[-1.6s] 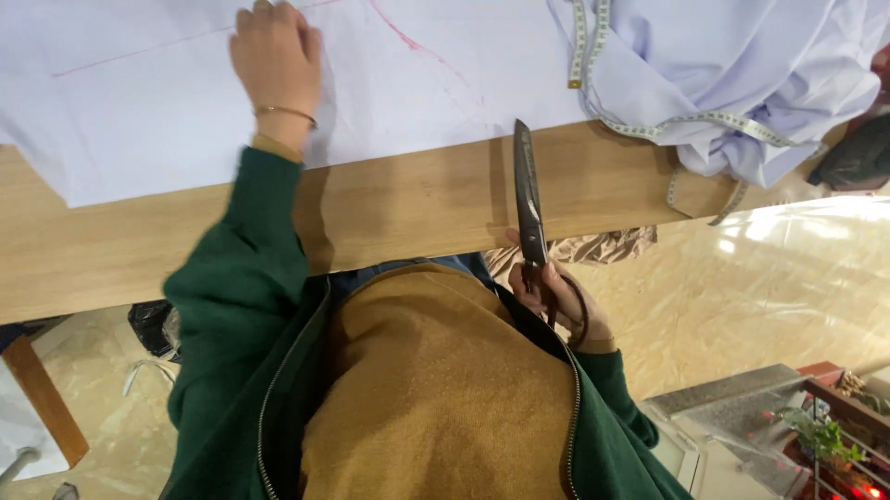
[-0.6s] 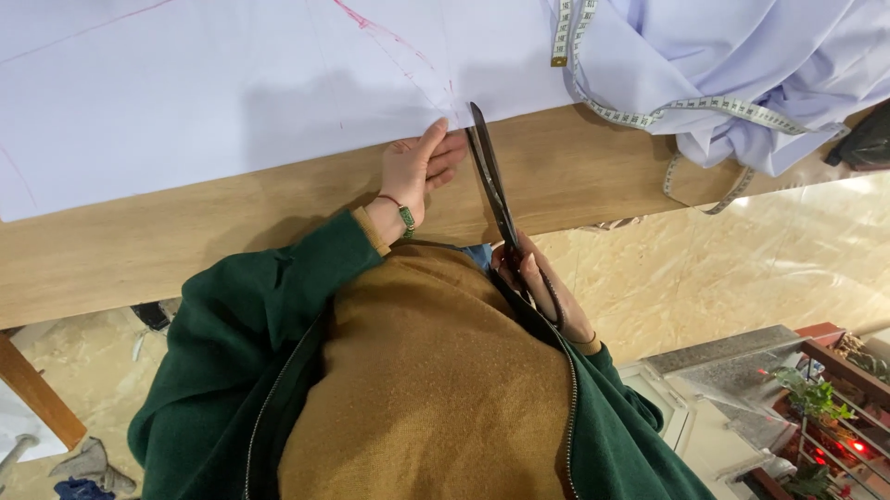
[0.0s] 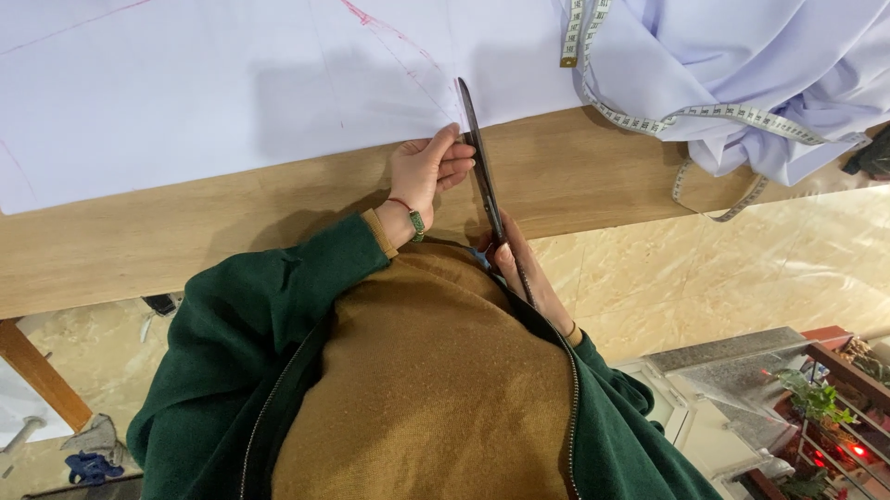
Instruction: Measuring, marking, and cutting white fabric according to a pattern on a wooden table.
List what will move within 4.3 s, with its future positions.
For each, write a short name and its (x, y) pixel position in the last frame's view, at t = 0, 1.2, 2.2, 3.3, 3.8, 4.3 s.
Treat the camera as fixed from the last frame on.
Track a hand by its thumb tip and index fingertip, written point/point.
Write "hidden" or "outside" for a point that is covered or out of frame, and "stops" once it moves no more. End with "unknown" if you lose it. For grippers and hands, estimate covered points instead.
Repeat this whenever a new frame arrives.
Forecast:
large black tailor's scissors: (492, 208) (494, 195) (495, 151) (495, 98) (483, 75) (471, 68)
white fabric pattern piece with red markings: (229, 86) (222, 95) (209, 101) (193, 115) (187, 121) (184, 125)
right hand: (504, 244)/(485, 207) (506, 220)/(480, 204) (510, 173)/(494, 184) (508, 119)/(523, 134) (487, 99)/(511, 104) (477, 92)/(509, 105)

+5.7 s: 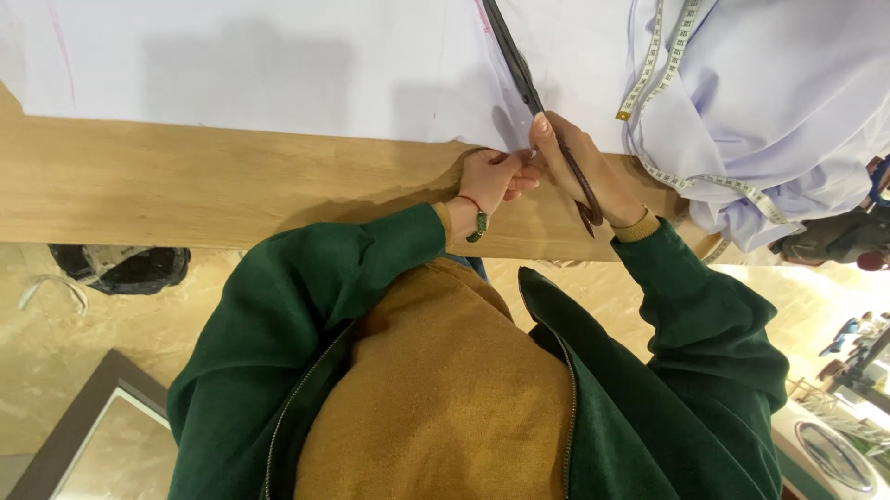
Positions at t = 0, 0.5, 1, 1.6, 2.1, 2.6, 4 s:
large black tailor's scissors: (533, 100) (522, 97) (514, 81) (560, 63) outside outside outside
white fabric pattern piece with red markings: (278, 62) (289, 49) (290, 48) (277, 53) (289, 27) (279, 18) (234, 33)
left hand: (533, 151)/(532, 163) (521, 160)/(522, 175) (522, 164)/(515, 183) (537, 158)/(538, 146) (529, 73)/outside (527, 63)/outside (522, 72)/outside
right hand: (538, 112)/(531, 155) (528, 107)/(518, 157) (516, 88)/(516, 141) (577, 55)/(556, 121) outside outside outside

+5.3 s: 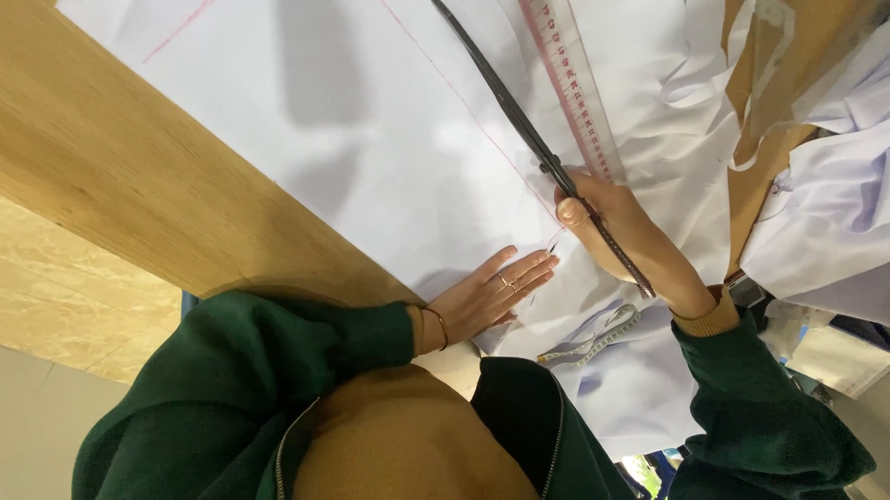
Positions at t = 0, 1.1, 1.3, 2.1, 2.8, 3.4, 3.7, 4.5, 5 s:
large black tailor's scissors: (549, 162) (501, 91) (502, 93) (483, 326) (43, 495) outside outside outside outside
white fabric pattern piece with red markings: (355, 146) (357, 146) (358, 147) (366, 221) hidden hidden hidden hidden hidden
left hand: (519, 315)/(553, 275) (529, 310)/(554, 275) (529, 311)/(555, 276) (495, 343)/(527, 323) outside outside/(54, 27) outside/(77, 32) outside/(68, 28) outside/(65, 23)
right hand: (557, 192)/(550, 201) (508, 127)/(516, 150) (507, 127)/(517, 157) (500, 403)/(470, 324) outside outside outside outside outside

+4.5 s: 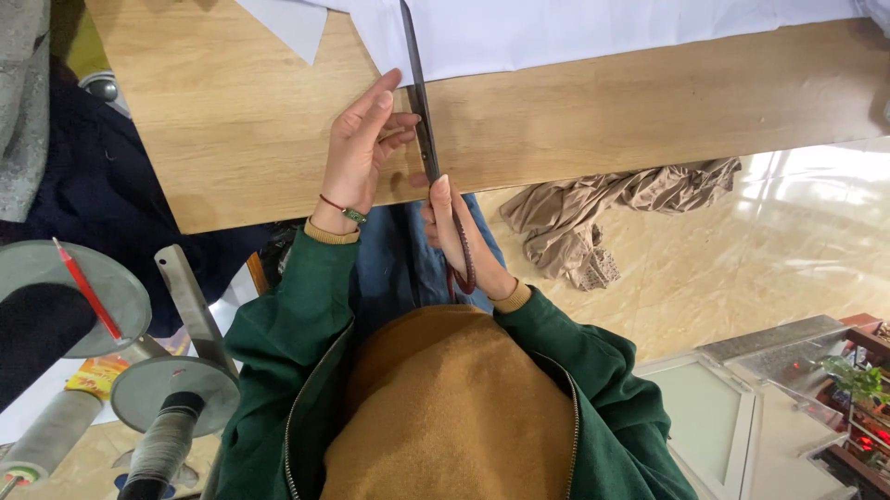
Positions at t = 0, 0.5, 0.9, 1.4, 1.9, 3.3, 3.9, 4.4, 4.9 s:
large black tailor's scissors: (424, 135) (421, 119) (417, 106) (414, 87) (414, 67) (675, 103) outside outside outside
bunch of white fabric scraps: (289, 24) (289, 24) (289, 24) (289, 24) (289, 24) outside outside outside hidden
left hand: (388, 97)/(396, 74) (384, 97)/(395, 74) (380, 98)/(393, 78) (374, 98)/(391, 80) (370, 99)/(388, 79) outside outside outside unknown
right hand: (441, 177)/(412, 194) (432, 153)/(417, 188) (428, 137)/(415, 181) (421, 103)/(409, 150) (421, 78)/(409, 138) (671, 137)/(650, 139) outside outside outside

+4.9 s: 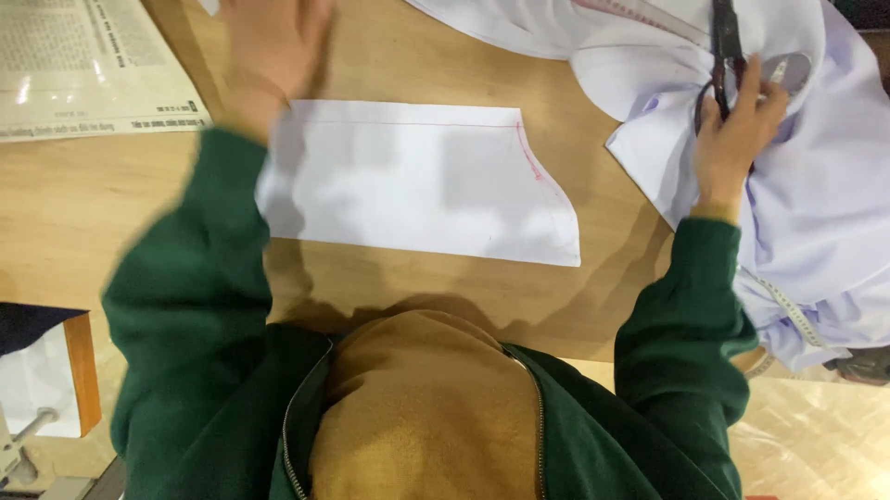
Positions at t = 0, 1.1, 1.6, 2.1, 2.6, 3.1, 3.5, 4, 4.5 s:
white fabric pattern piece with red markings: (414, 181) (419, 230) (431, 240) (451, 224) (451, 224) (451, 224) (443, 232) (494, 244) (547, 273)
large crumpled white fabric: (800, 181) (652, 413) stops
long clear ruler with red markings: (633, 14) (633, 14) outside (397, 35) (174, 352) (130, 376) (249, 291) (187, 254) (215, 244)
red pen: hidden hidden hidden hidden outside (201, 295) (474, 299) (539, 297) (589, 313)
white measuring tape: (772, 292) (675, 436) stops
right hand: (717, 99)/(758, 56) (576, 269)/(593, 266) (597, 21)/outside (520, 14)/(519, 5) (313, 240)/(311, 212) (210, 319)/(166, 311) (485, 261)/(500, 263) (559, 275)/(558, 277) (616, 293)/(633, 287)

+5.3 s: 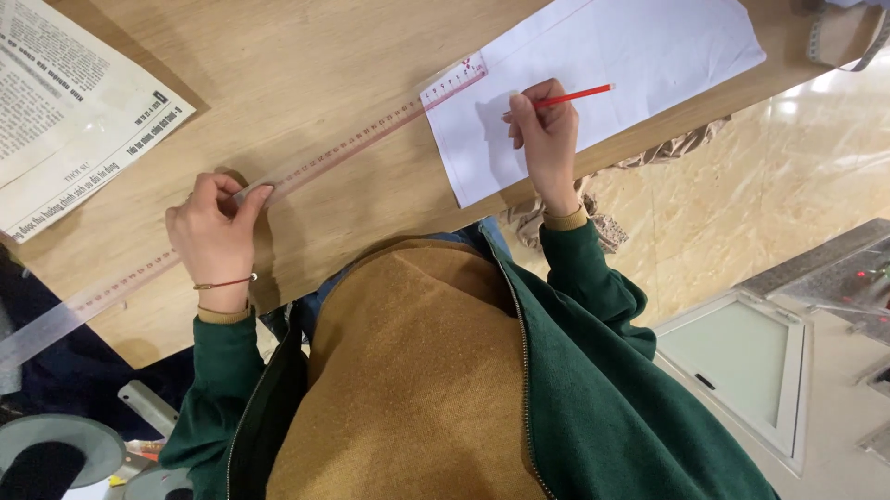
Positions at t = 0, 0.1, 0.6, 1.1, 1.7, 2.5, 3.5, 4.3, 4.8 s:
long clear ruler with red markings: (248, 201) (247, 203) (244, 204) (244, 203) (244, 210) (246, 212) (244, 212) (184, 243) (450, 84)
red pen: (563, 99) (558, 103) (522, 97) (527, 88) (522, 86) (521, 85) (533, 88) (532, 165) (569, 234)
left hand: (274, 185)/(240, 193) (270, 187)/(237, 195) (267, 187)/(233, 195) (266, 190)/(233, 199) (267, 192)/(232, 202) (270, 190)/(237, 198) (270, 191)/(237, 199) (190, 171)/(175, 163) (483, 150)/(472, 140)
right hand: (519, 91)/(520, 107) (524, 90)/(513, 104) (509, 86)/(508, 95) (523, 78)/(515, 83) (514, 78)/(509, 85) (516, 75)/(509, 84) (525, 74)/(518, 86) (516, 179)/(502, 168) (535, 222)/(549, 246)

